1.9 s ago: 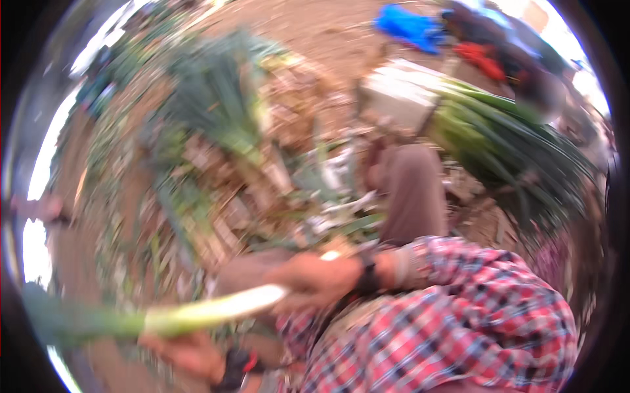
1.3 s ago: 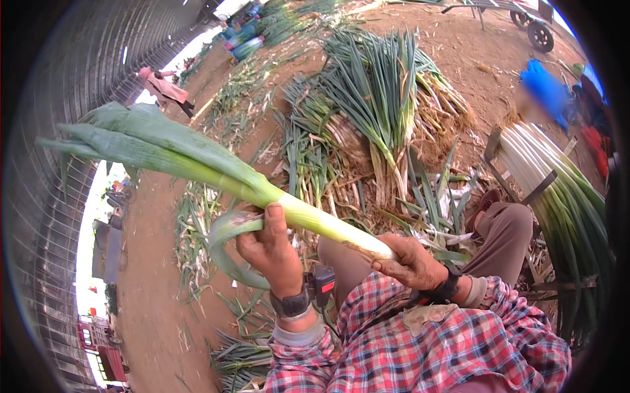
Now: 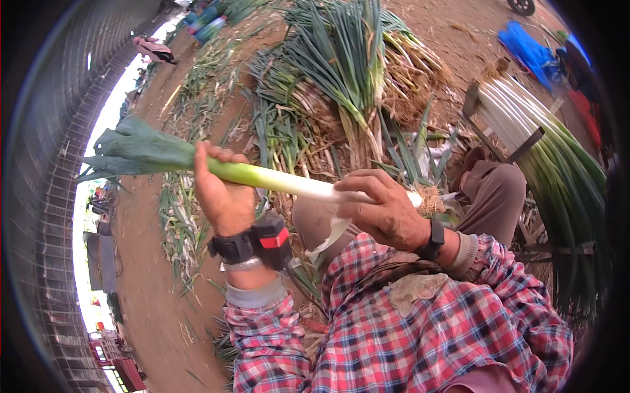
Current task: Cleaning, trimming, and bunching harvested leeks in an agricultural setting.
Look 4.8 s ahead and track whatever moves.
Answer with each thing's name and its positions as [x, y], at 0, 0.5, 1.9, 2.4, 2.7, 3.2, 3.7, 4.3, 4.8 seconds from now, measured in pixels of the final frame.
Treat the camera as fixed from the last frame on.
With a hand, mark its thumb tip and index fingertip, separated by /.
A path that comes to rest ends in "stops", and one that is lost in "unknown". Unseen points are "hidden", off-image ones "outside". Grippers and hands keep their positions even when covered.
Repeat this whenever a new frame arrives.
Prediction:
long leek with white stalk and green leaves: [236, 173] [216, 200] [261, 169] [274, 174] [273, 192] [193, 193] [159, 195] [178, 194] [204, 208]
loose outer leek leaf: [325, 248] [398, 209] hidden hidden hidden hidden hidden hidden hidden
left hand: [195, 145]/[205, 145] [162, 185]/[183, 173] [209, 134]/[217, 128] [234, 130]/[230, 129] [225, 150]/[228, 144] [141, 157]/[147, 172] [112, 165]/[119, 185] [130, 173]/[137, 186] [137, 180]/[151, 167]
right hand: [354, 218]/[340, 203] [406, 191]/[402, 180] [327, 208]/[326, 188] [323, 222]/[333, 209] [357, 218]/[363, 208] [417, 241]/[418, 229] [396, 231]/[381, 189] [451, 213]/[450, 211] [293, 186]/[291, 175]

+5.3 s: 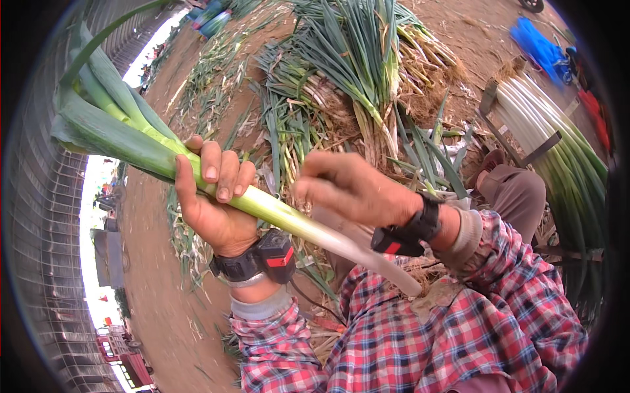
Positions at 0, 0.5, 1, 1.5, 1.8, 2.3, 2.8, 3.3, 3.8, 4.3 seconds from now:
long leek with white stalk and green leaves: [246, 198] [256, 165] [396, 101] [473, 98] [497, 78] hidden hidden [606, 162] [579, 200] [583, 197]
left hand: [173, 160]/[198, 136] [202, 127]/[215, 113] [347, 95]/[338, 80] [390, 157]/[388, 102] [415, 169]/[416, 105] [296, 156]/[292, 134] [458, 75]/[458, 57] [526, 136]/[528, 131] [541, 149]/[546, 151] [539, 148]/[547, 147]
right hand: [299, 193]/[310, 189] [396, 179]/[394, 167] [444, 146]/[430, 102] [502, 82]/[475, 80] [487, 85]/[459, 63] unknown

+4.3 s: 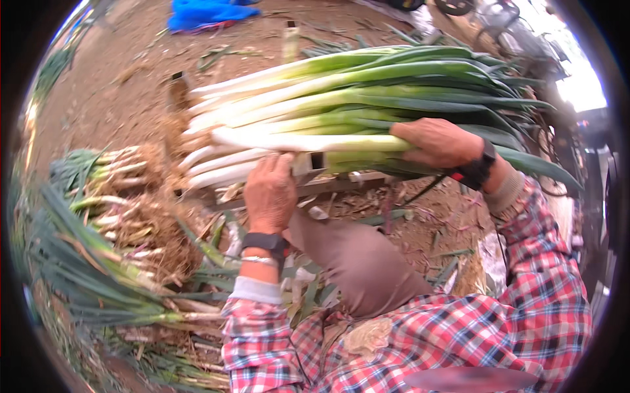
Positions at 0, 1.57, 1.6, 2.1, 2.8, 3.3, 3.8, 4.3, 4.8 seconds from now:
long leek with white stalk and green leaves: [384, 143] [365, 143] [365, 148] [377, 146] [366, 145] [370, 145] [373, 141] [379, 137] [376, 142]
left hand: [286, 171]/[292, 156] [233, 176]/[222, 155] [231, 177]/[221, 156] [226, 182]/[222, 164] [225, 185]/[220, 162] [219, 184]/[217, 167] [216, 183]/[216, 165] [216, 181]/[214, 162] [219, 179]/[216, 163]
right hand: [407, 156]/[403, 138] [381, 156]/[382, 138] [382, 158]/[379, 138] [439, 165]/[434, 122] [451, 150]/[453, 104] [397, 156]/[396, 129] [401, 149]/[395, 123] [417, 150]/[403, 120] [402, 154]/[397, 128]

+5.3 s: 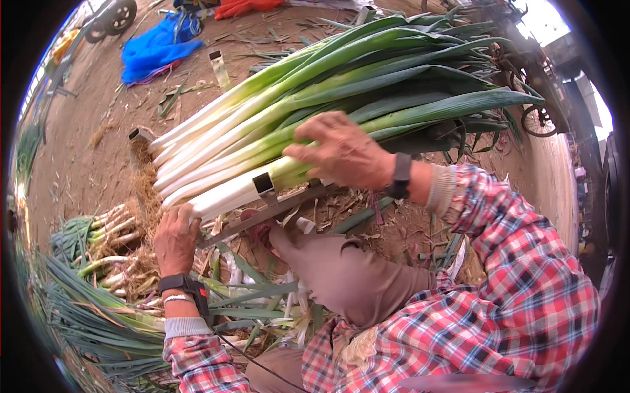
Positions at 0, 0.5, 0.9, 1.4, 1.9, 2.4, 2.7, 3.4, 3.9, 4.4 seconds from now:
left hand: [195, 222]/[189, 208] [194, 223]/[188, 207] [195, 224]/[187, 208] [183, 223]/[178, 206] [185, 217]/[180, 204] [185, 218]/[182, 203] [184, 218]/[180, 202] [182, 225]/[174, 206] [184, 221]/[178, 206] [175, 226]/[173, 208]
right hand: [310, 171]/[290, 151] [287, 175]/[268, 170] [328, 155]/[314, 141] [338, 150]/[327, 131] [335, 157]/[324, 136] [337, 159]/[326, 141] [339, 157]/[320, 137] [362, 155]/[351, 131] [354, 144]/[349, 126] [358, 153]/[344, 131]

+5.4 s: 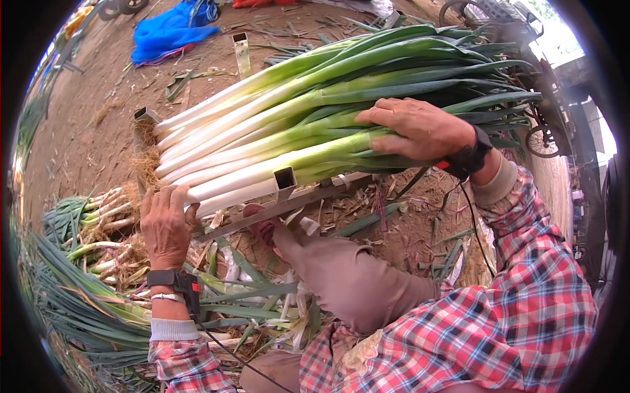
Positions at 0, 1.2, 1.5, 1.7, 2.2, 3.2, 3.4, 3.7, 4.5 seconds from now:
long leek with white stalk and green leaves: [345, 147] [334, 153] [329, 156] [330, 153] [325, 158] [323, 157] [325, 157] [330, 158] [309, 154]
left hand: [193, 204]/[184, 187] [194, 212]/[188, 191] [177, 217]/[171, 205] [176, 219]/[170, 210] [172, 214]/[168, 212] [166, 209]/[165, 211] [165, 205]/[165, 205] [166, 202]/[163, 203] [137, 277]/[121, 260]
right hand: [379, 149]/[371, 125] [373, 155]/[372, 140] [377, 155]/[374, 139] [377, 152]/[374, 137] [377, 155]/[368, 135] stops

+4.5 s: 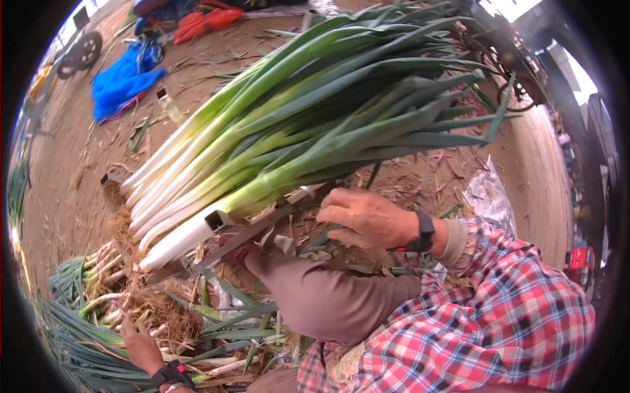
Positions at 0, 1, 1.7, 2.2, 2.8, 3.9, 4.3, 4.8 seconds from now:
long leek with white stalk and green leaves: [258, 190] [250, 186] [245, 177] [244, 177] [246, 175] [253, 172] [264, 166] [264, 166]
left hand: [143, 320]/[126, 309] [175, 244]/[167, 237] [173, 243]/[166, 236] unknown
right hand: [339, 229]/[325, 212] [397, 122]/[389, 125] [407, 124]/[398, 108] [398, 140]/[397, 129] [395, 106]/[396, 103] [237, 165]/[220, 142] [200, 188]/[183, 154] [209, 168]/[191, 144]

